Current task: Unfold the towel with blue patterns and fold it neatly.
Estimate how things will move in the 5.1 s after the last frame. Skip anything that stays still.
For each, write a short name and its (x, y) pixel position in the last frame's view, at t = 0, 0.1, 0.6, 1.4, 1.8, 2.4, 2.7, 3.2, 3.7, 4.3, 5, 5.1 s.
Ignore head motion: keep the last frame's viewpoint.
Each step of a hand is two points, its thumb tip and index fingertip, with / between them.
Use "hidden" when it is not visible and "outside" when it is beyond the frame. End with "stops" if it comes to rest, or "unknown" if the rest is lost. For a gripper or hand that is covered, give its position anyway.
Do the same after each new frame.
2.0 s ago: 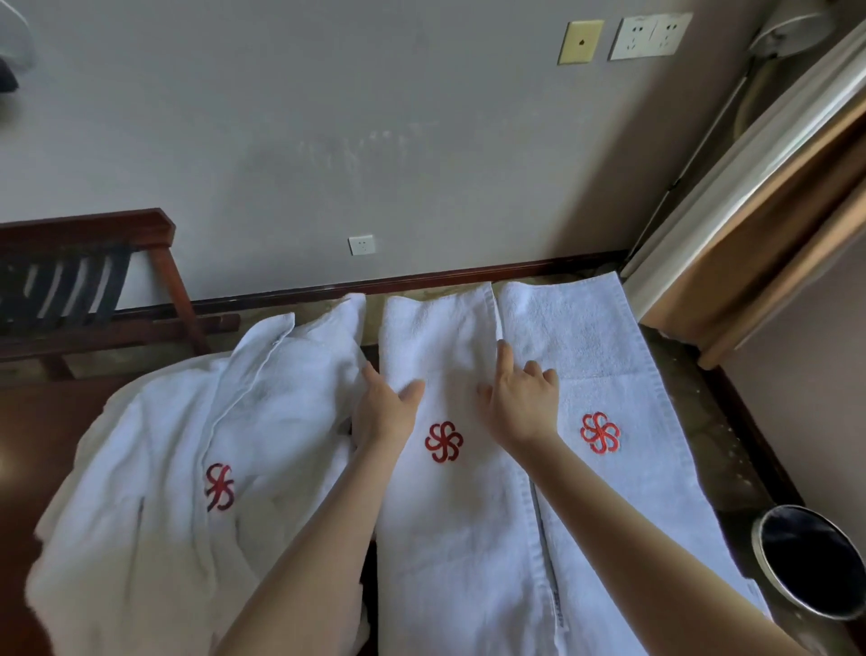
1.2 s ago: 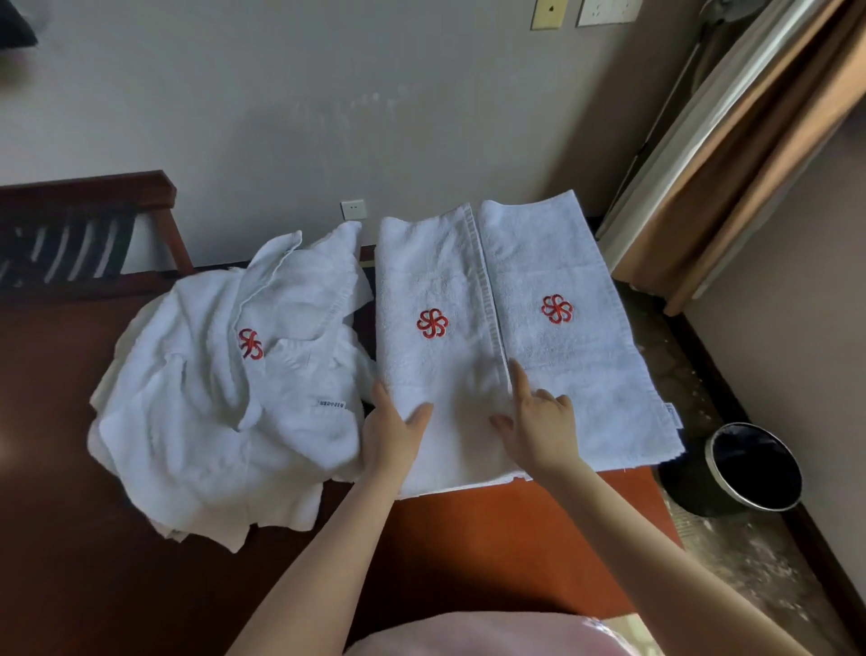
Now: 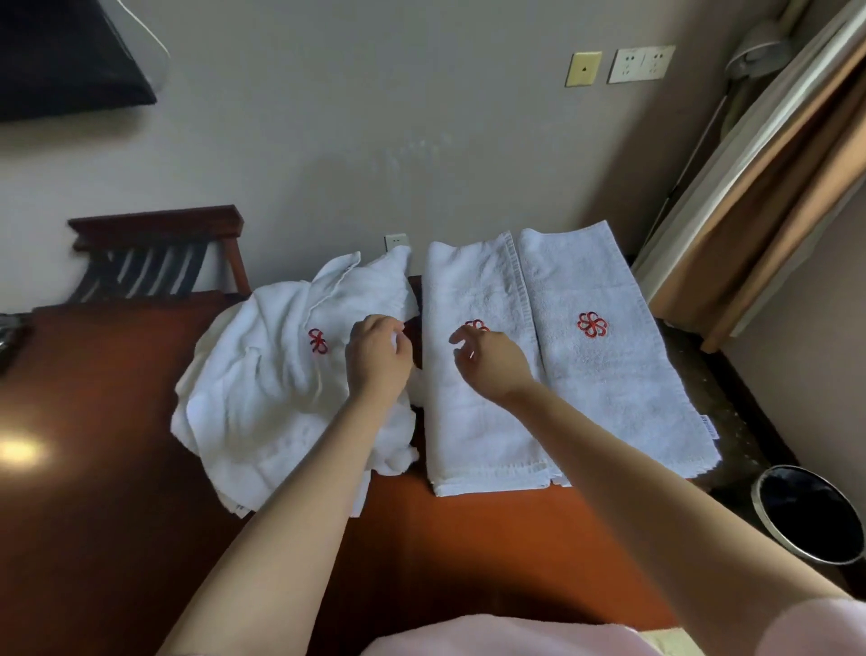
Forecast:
white towel with blue-purple flower: (275, 358) (275, 358) (268, 358) (267, 349) (257, 361) (144, 406) (89, 411) outside outside (54, 501) (45, 435) (40, 393)
left hand: (394, 336)/(397, 330) (360, 333)/(356, 322) (290, 345)/(289, 355) (219, 321)/(229, 347) (183, 318)/(192, 333) outside outside outside outside outside outside outside
right hand: (461, 347)/(451, 337) (442, 346)/(432, 337) (393, 347)/(387, 341) (347, 346)/(344, 322) (269, 395)/(260, 294) (85, 369)/(107, 361) outside outside outside outside/(52, 439) outside/(1, 386) outside

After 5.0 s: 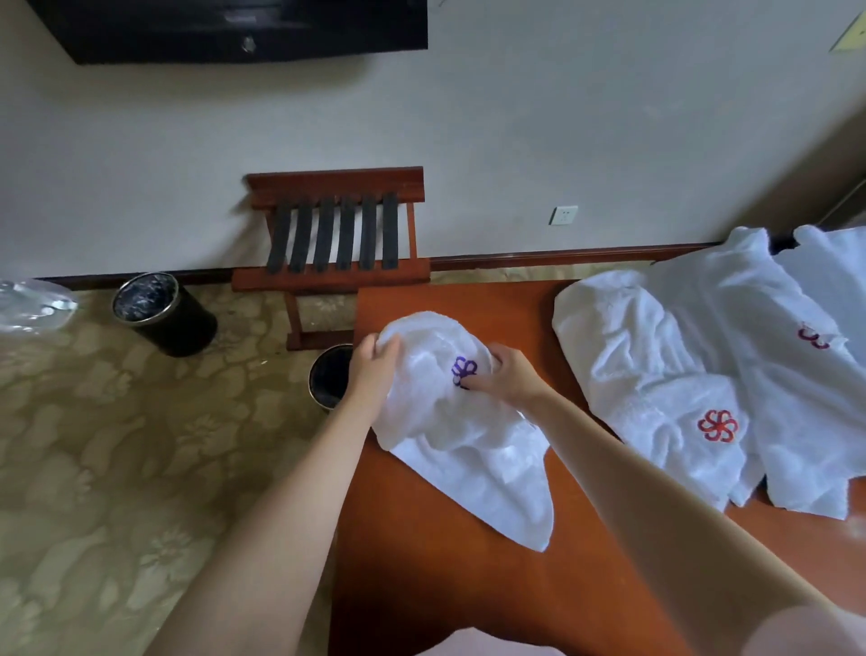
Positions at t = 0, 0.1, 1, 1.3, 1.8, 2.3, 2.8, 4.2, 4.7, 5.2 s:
white towel with blue-purple flower: (457, 419) (452, 373) (431, 212) (436, 228) (468, 246) (470, 207) (472, 272) (482, 501) (492, 571) (494, 594)
left hand: (396, 337)/(396, 353) (394, 296)/(394, 303) (342, 145)/(343, 151) (333, 156)/(346, 172) (364, 231)/(367, 230) (368, 133)/(374, 134) (362, 252)/(363, 273) outside outside outside
right hand: (458, 384)/(471, 371) (454, 341)/(472, 329) (501, 182)/(489, 171) (527, 212)/(527, 217) (566, 227)/(551, 225) (577, 143)/(562, 139) (580, 248)/(575, 245) outside outside outside

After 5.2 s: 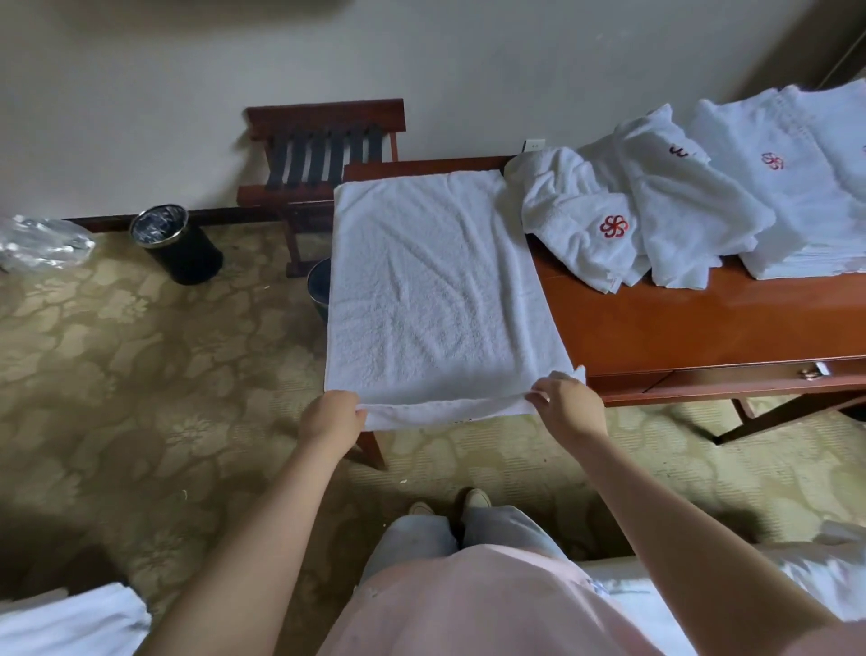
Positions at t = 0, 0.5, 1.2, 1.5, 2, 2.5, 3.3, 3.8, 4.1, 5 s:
white towel with blue-purple flower: (436, 298) (436, 270) (439, 223) (432, 226) (426, 240) (427, 233) (426, 236) (426, 227) (429, 238) (428, 221)
left hand: (354, 406)/(349, 422) (344, 222)/(335, 232) (345, 158)/(342, 170) (343, 158)/(340, 169) (354, 188)/(351, 189) (395, 181)/(394, 186) (398, 179)/(392, 184) (394, 166)/(390, 176) (377, 174)/(375, 182) (356, 154)/(351, 159)
right hand: (529, 389)/(534, 395) (523, 214)/(529, 221) (496, 141)/(501, 149) (479, 140)/(482, 146) (471, 175)/(476, 177) (438, 174)/(443, 176) (438, 177)/(443, 178) (435, 165)/(445, 173) (455, 171)/(461, 176) (474, 131)/(481, 141)

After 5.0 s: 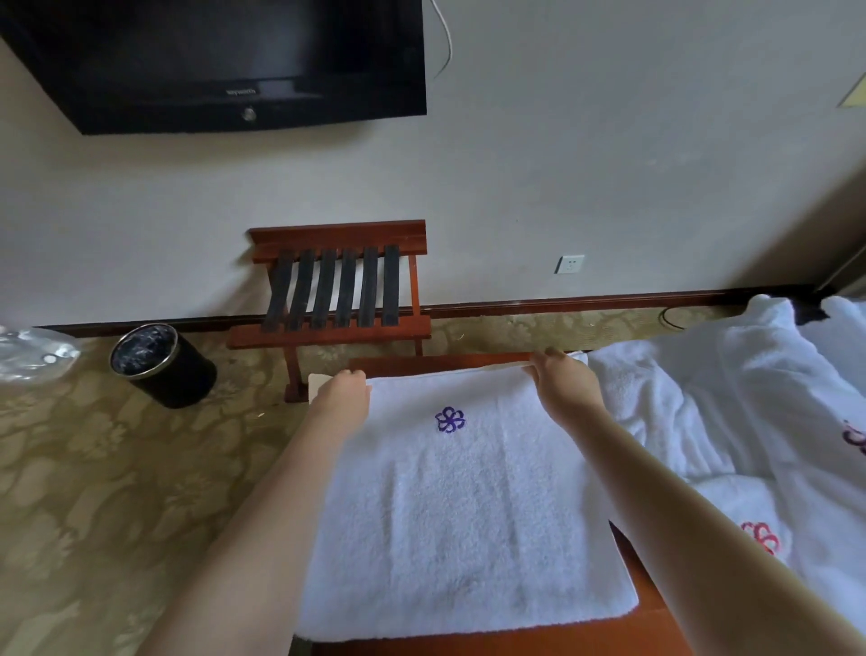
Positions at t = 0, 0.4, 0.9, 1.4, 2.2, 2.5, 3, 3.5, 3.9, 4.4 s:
white towel with blue-purple flower: (463, 494) (448, 359) (446, 383) (454, 505) (462, 565) (461, 544) (458, 504) (458, 506) (456, 500) (456, 496)
left hand: (363, 379)/(356, 379) (320, 271)/(309, 269) (324, 334)/(310, 340) (341, 473)/(330, 477) (352, 611)/(329, 640) (360, 503)/(340, 513) (373, 444)/(361, 449) (416, 452)/(411, 450) (414, 434)/(404, 441) (421, 481)/(430, 464)
right hand: (530, 360)/(538, 366) (567, 257)/(578, 267) (576, 319)/(583, 325) (580, 471)/(592, 478) (599, 600)/(616, 625) (579, 507)/(601, 533) (540, 442)/(550, 447) (500, 454)/(508, 444) (490, 432)/(496, 434) (488, 468)/(486, 454)

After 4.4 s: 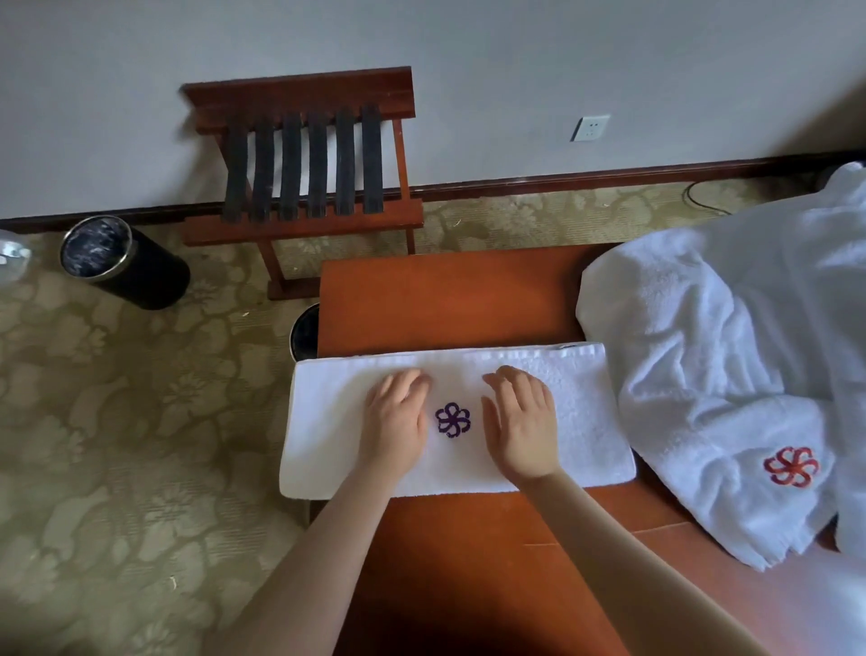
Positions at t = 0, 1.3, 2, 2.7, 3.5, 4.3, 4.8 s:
white towel with blue-purple flower: (455, 421) (456, 419) (447, 428) (430, 452) (482, 484) outside outside
left hand: (414, 404)/(425, 384) (329, 393)/(285, 370) (309, 419)/(319, 384) (343, 429)/(345, 389) (389, 444)/(386, 391) outside outside
right hand: (492, 392)/(489, 375) (446, 408)/(449, 368) (555, 425)/(566, 394) (507, 436)/(521, 373) (584, 470)/(583, 409) outside outside

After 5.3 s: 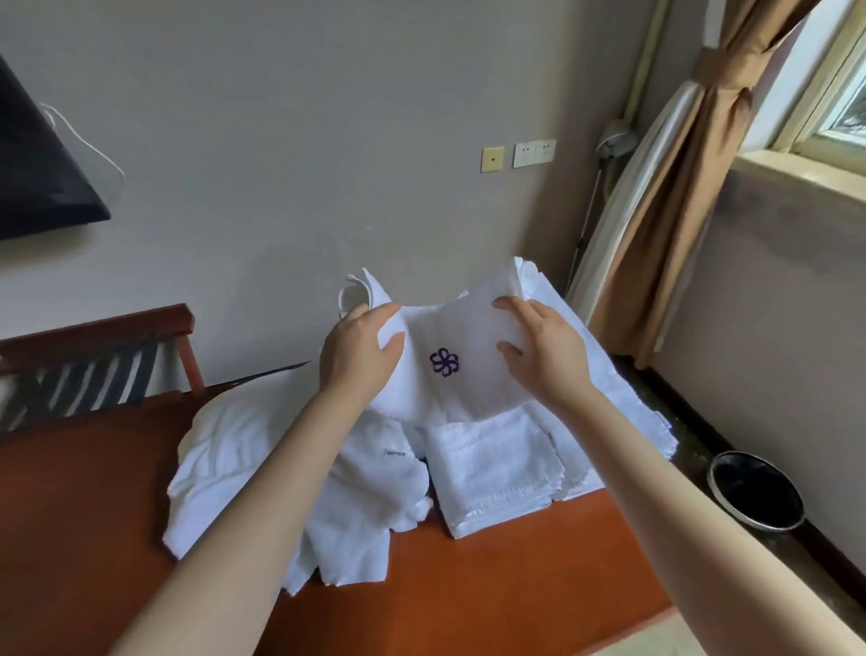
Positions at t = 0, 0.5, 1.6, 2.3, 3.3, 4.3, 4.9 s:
white towel with blue-purple flower: (445, 363) (550, 332) (609, 361) (578, 351) (548, 368) (565, 362) (572, 366)
left hand: (395, 332)/(395, 304) (505, 311)/(497, 289) (590, 313)/(613, 308) (533, 257)/(564, 247) (484, 301)/(470, 302) (565, 401)/(514, 400) (573, 411)/(550, 373)
right hand: (507, 344)/(498, 305) (599, 320)/(590, 287) (642, 451)/(621, 430) (579, 300)/(599, 272) (550, 299)/(561, 297) (610, 394)/(624, 385) (616, 406)/(618, 370)

